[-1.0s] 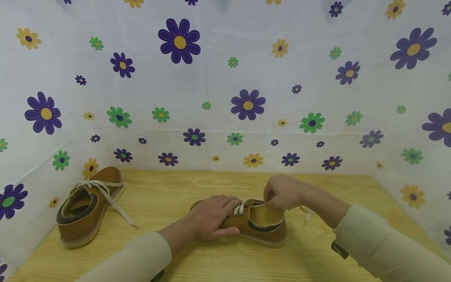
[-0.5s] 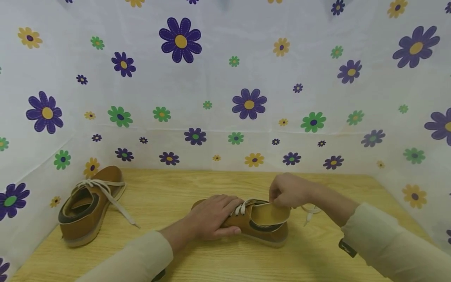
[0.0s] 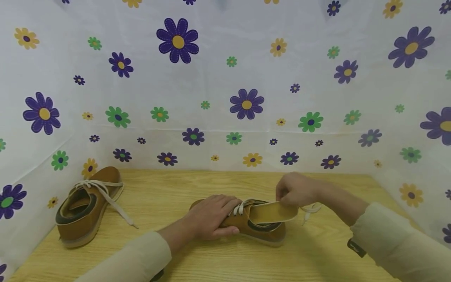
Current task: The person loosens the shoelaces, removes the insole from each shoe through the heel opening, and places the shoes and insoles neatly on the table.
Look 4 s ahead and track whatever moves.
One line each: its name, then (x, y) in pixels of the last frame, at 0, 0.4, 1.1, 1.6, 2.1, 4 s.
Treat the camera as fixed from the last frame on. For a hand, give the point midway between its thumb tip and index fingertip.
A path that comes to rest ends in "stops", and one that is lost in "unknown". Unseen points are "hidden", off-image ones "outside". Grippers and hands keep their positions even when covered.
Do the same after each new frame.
tan insole: (268, 213) (271, 212) (274, 211) (281, 210) (288, 208) hidden
right hand: (272, 200) (276, 200) (284, 198) (293, 197) (302, 195) unknown

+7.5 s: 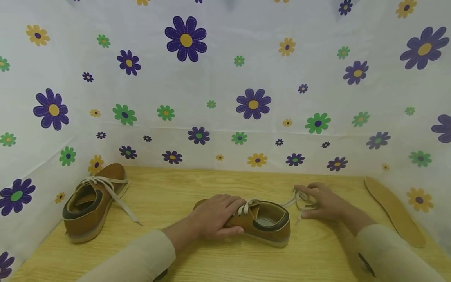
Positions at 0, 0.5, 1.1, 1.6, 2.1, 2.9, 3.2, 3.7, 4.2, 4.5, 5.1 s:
brown leather shoe with white laces: (246, 221) (246, 221) (246, 221) (246, 221) (246, 221) (240, 224) (238, 222) (228, 213) (225, 216) (218, 216) (191, 210)
left hand: (238, 210) (237, 209) (237, 209) (238, 209) (238, 209) (229, 208) (233, 213) (245, 244) (229, 244) (215, 244) (187, 230)
right hand: (286, 197) (287, 198) (294, 189) (285, 178) (259, 209) (256, 218) (249, 224) (273, 200) (322, 191) (360, 198) (369, 203)

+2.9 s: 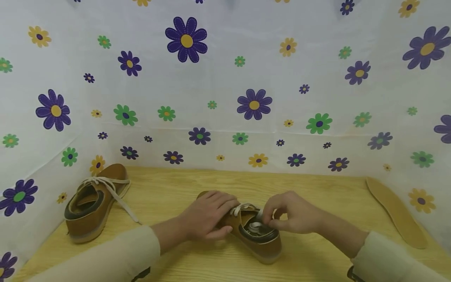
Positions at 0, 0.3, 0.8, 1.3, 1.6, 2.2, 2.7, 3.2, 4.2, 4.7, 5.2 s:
brown leather shoe with white laces: (241, 224) (240, 223) (231, 214) (227, 215) (223, 216) (199, 210) (171, 201) (155, 195) (151, 194) stops
brown leather shoe with white laces: (97, 202) (97, 202) (97, 202) (97, 202) (97, 202) (97, 202) (97, 202) (97, 202) (100, 206) (96, 200) (92, 168)
left hand: (230, 209) (233, 214) (246, 245) (230, 245) (216, 245) (188, 231) (160, 212) (142, 198) (98, 183) (93, 176) (85, 150)
right hand: (257, 219) (249, 225) (274, 201) (323, 191) (362, 198) (370, 204) (371, 206) stops

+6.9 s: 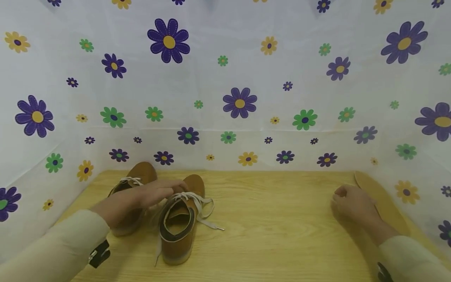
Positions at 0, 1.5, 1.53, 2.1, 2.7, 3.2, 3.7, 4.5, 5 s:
brown leather shoe with white laces: (181, 218) (196, 220) (196, 220) (204, 219) (211, 217) (219, 217) (230, 217) (243, 224) (243, 225)
left hand: (178, 190) (191, 196) (191, 196) (192, 197) (198, 197) (202, 196) (213, 197) (217, 207) (228, 198)
right hand: (323, 192) (293, 195) (292, 195) (280, 196) (269, 197) (258, 201) (252, 208) (254, 211) (250, 209)

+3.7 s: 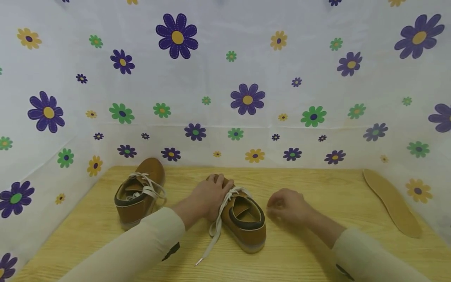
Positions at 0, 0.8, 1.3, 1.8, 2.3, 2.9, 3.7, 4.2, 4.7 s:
brown leather shoe with white laces: (237, 214) (250, 221) stops
left hand: (220, 194) (224, 204) (236, 195) (234, 198) (235, 200) stops
right hand: (259, 205) (261, 208) (257, 206) (261, 203) (257, 200) (259, 196) (256, 198) (258, 202) (259, 200)

